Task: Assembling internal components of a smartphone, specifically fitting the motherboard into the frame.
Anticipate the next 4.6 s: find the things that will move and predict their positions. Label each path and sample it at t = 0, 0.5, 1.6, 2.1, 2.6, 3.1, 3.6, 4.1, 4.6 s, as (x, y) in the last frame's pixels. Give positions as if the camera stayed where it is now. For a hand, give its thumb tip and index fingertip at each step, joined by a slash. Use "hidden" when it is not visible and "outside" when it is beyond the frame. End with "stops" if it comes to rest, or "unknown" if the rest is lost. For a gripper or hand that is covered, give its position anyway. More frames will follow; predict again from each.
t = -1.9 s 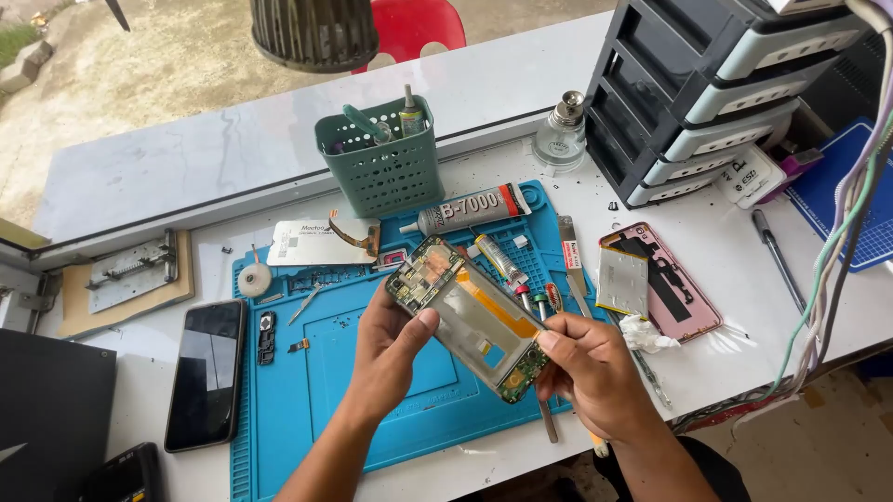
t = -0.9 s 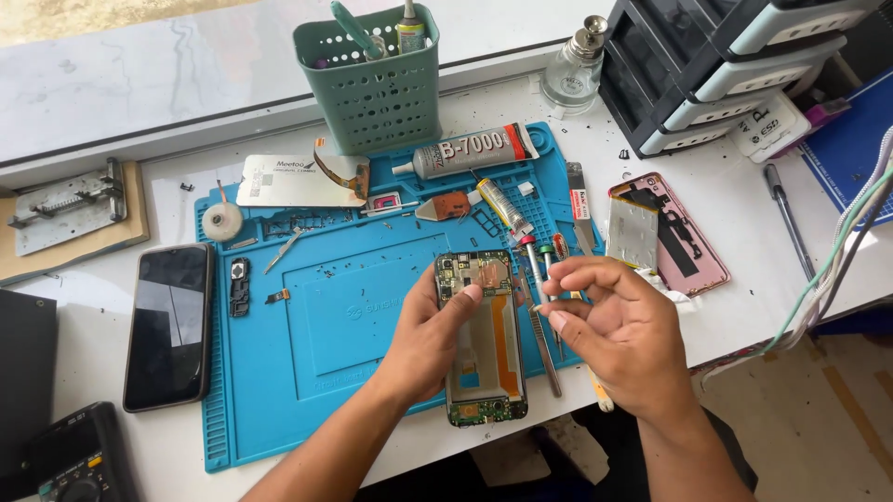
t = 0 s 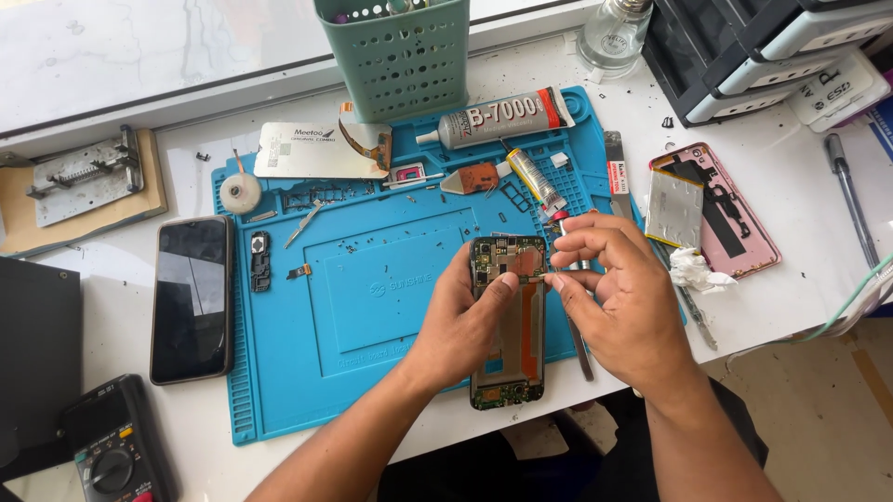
smartphone frame with motherboard: (508, 322) (519, 329) (514, 320) (510, 322) (513, 325) (514, 325) (507, 331) (493, 289) (507, 321)
small green circuit board: (507, 395) (510, 399) (512, 393) (506, 394) (511, 400) (511, 397) (501, 405) (530, 352) hidden
left hand: (514, 268)/(519, 247) (529, 280)/(534, 259) (518, 274)/(520, 250) (519, 269)/(531, 257) (523, 268)/(536, 254) (525, 274)/(537, 259) (508, 277)/(519, 248) (460, 243)/(479, 219) (466, 248)/(408, 187)
right hand: (555, 277)/(558, 251) (568, 285)/(570, 255) (550, 281)/(553, 251) (546, 280)/(555, 243) (543, 287)/(551, 241) (538, 289)/(556, 245) (537, 289)/(556, 252) (481, 358)/(529, 254) (524, 380)/(519, 278)

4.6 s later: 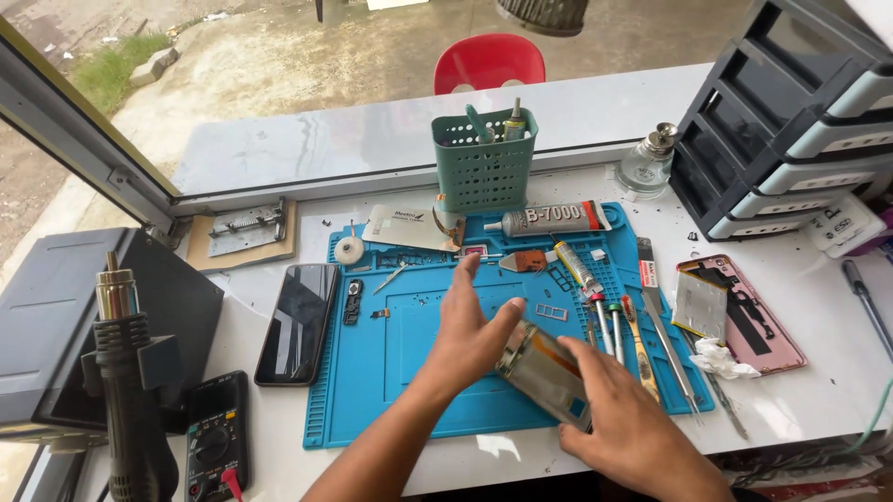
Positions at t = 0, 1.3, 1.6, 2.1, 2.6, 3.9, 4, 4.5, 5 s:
smartphone frame with motherboard: (547, 374) (533, 385) (533, 385) (533, 385) (533, 385) (534, 388) (533, 387) (554, 341) (529, 325)
small green circuit board: hidden (591, 394) (591, 394) (591, 394) (591, 394) (594, 416) (592, 416) (609, 387) (576, 374)
left hand: (520, 301)/(480, 256) (493, 331)/(484, 282) (544, 436)/(546, 354) (536, 429)/(534, 353) (536, 424)/(532, 350) (548, 428)/(550, 348) (548, 429)/(547, 349) (490, 313)/(505, 288) (454, 278)/(517, 258)
right hand: (559, 429)/(560, 340) (660, 401)/(641, 330) (651, 429)/(641, 378) (616, 439)/(615, 410) (621, 433)/(622, 406) (558, 441)/(554, 358) (555, 438)/(552, 359) (558, 389)/(590, 332) (543, 382)/(555, 323)

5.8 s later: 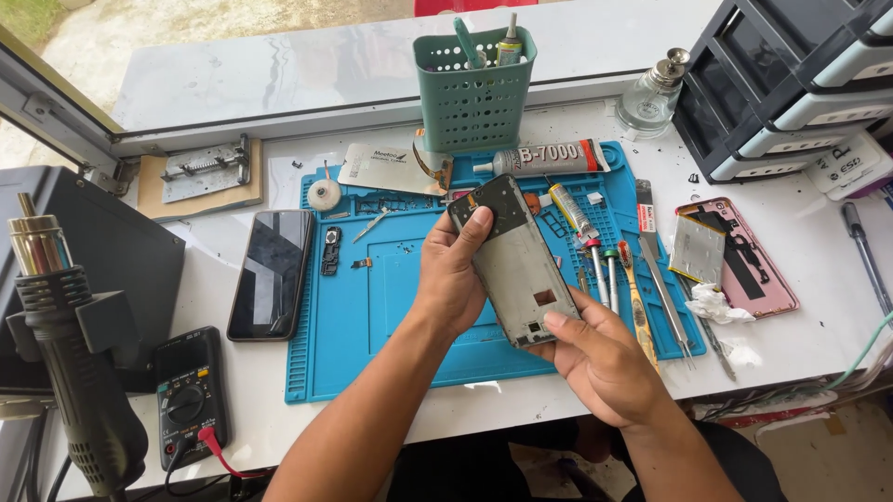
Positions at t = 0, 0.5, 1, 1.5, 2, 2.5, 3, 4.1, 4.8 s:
smartphone frame with motherboard: (513, 261) (465, 284) (469, 298) (497, 297) (510, 283) (525, 294) (536, 365) (525, 290) (504, 266)
phone display panel with flex cable: (395, 169) (395, 169) (395, 169) (395, 169) (395, 169) (395, 169) (386, 166) (639, 157) (667, 256)
left hand: (486, 212)/(489, 205) (460, 212)/(471, 227) (485, 227)/(486, 239) (491, 220)/(504, 239) (500, 222)/(528, 231) (502, 231)/(532, 233) (517, 236)/(531, 244) (489, 225)/(534, 225) (442, 202)/(501, 192)
right hand: (553, 315)/(530, 282) (537, 346)/(514, 315) (542, 348)/(520, 326) (538, 356)/(514, 324) (544, 327)/(520, 311) (575, 269)/(578, 248) (411, 189)/(409, 184) (654, 189)/(637, 170) (646, 294)/(635, 241)

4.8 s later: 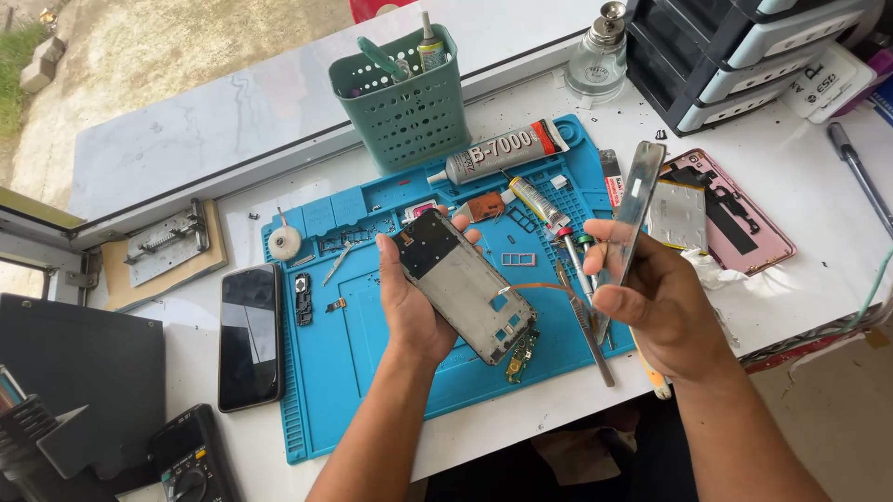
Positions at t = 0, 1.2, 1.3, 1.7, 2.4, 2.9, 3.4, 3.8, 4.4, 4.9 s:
smartphone frame with motherboard: (462, 284) (469, 285) (466, 286) (474, 307) (484, 303) (486, 303) (488, 304) (490, 306) (472, 296) (482, 302)
phone display panel with flex cable: (625, 240) (509, 284) (506, 283) (496, 290) (489, 295) (491, 297) (492, 297) (492, 301) (472, 292) (486, 298)
left hand: (377, 239)/(443, 209) (418, 266)/(487, 226) (419, 269)/(478, 223) (420, 268)/(483, 224) (418, 267)/(483, 223) (420, 268)/(492, 231) (421, 268)/(501, 242) (423, 266)/(493, 230) (400, 263)/(466, 217) (429, 260)/(464, 221)
right hand: (603, 293)/(589, 231) (486, 356)/(536, 260) (483, 360)/(534, 257) (478, 363)/(523, 261) (475, 373)/(517, 262) (475, 374)/(514, 264) (474, 375)/(514, 262) (475, 376)/(515, 260) (475, 361)/(473, 297) (500, 359)/(489, 295)

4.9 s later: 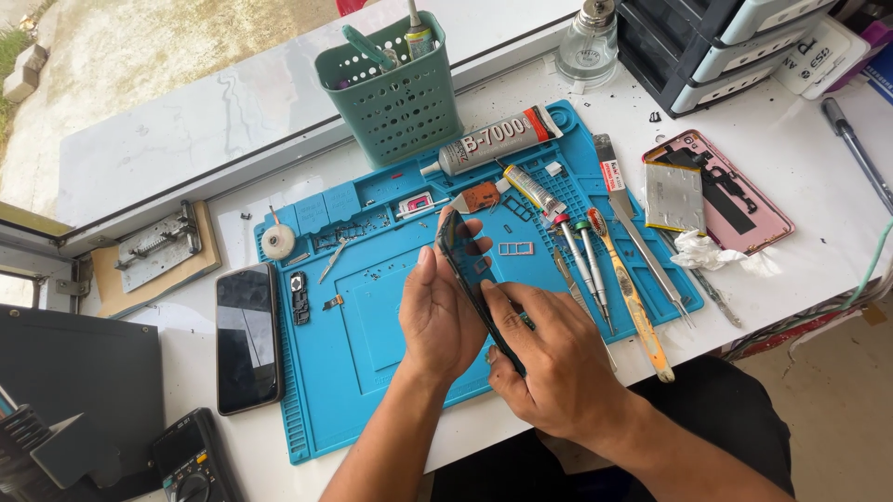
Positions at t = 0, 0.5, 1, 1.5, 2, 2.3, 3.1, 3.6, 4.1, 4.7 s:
smartphone frame with motherboard: (477, 293) (501, 271) (516, 283) (507, 288) (519, 297) stops
phone display panel with flex cable: (481, 289) (518, 270) hidden hidden hidden hidden hidden hidden hidden hidden
left hand: (422, 253)/(456, 212) (450, 248)/(462, 204) (467, 239)/(486, 223) (463, 239)/(487, 240) (482, 288)/(506, 244) (503, 280)/(512, 242) (490, 270)/(499, 231) (488, 275)/(492, 226) (497, 304)/(487, 215) (497, 286)/(488, 209)
right hand: (497, 349)/(483, 285) (529, 318)/(506, 266) (559, 295)/(525, 265) (517, 336)/(506, 270) (511, 338)/(508, 279) (510, 335)/(505, 282) (506, 333)/(503, 289) stops

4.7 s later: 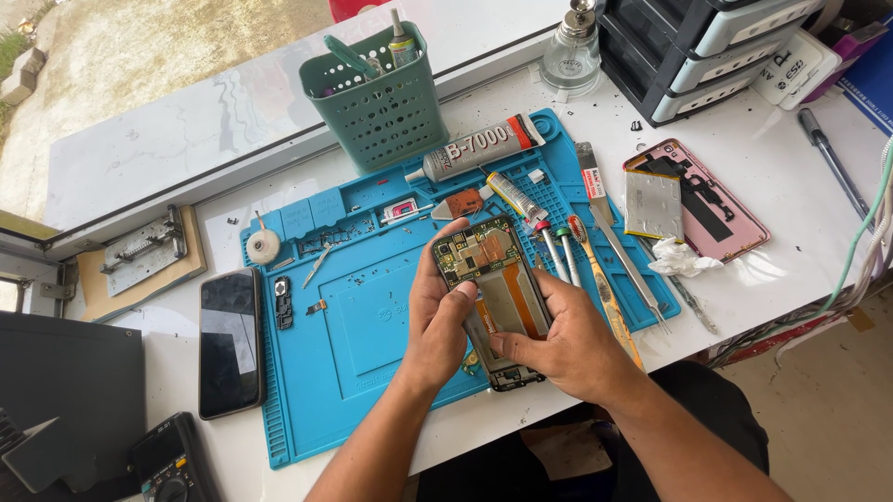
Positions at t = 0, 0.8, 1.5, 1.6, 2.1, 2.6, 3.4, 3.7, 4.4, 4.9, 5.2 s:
smartphone frame with motherboard: (497, 303) (495, 304) (493, 305) (493, 305) (492, 304) (491, 306) (487, 312) (392, 272) (409, 275) (405, 275) (400, 277)
small green circuit board: (470, 363) (470, 363) (470, 363) (470, 363) (470, 363) (470, 363) (470, 363) (470, 363) (482, 354) (495, 353) (474, 333)
left hand: (474, 291)/(466, 215) (464, 273)/(470, 237) (463, 278)/(468, 232) (462, 280)/(470, 236) (462, 276)/(471, 241) (462, 281)/(473, 242) (451, 261)/(516, 237) (334, 238)/(379, 196) (360, 243)/(391, 198) (354, 246)/(386, 197) (345, 257)/(381, 202)
right hand: (483, 343)/(481, 298) (481, 337)/(479, 287) (479, 335)/(477, 284) (479, 338)/(477, 286) (478, 334)/(476, 287) (479, 335)/(474, 287) (491, 331)/(479, 297) (530, 302)/(517, 288) (519, 344)/(511, 332) (529, 337)/(515, 325) (506, 314)/(507, 298)

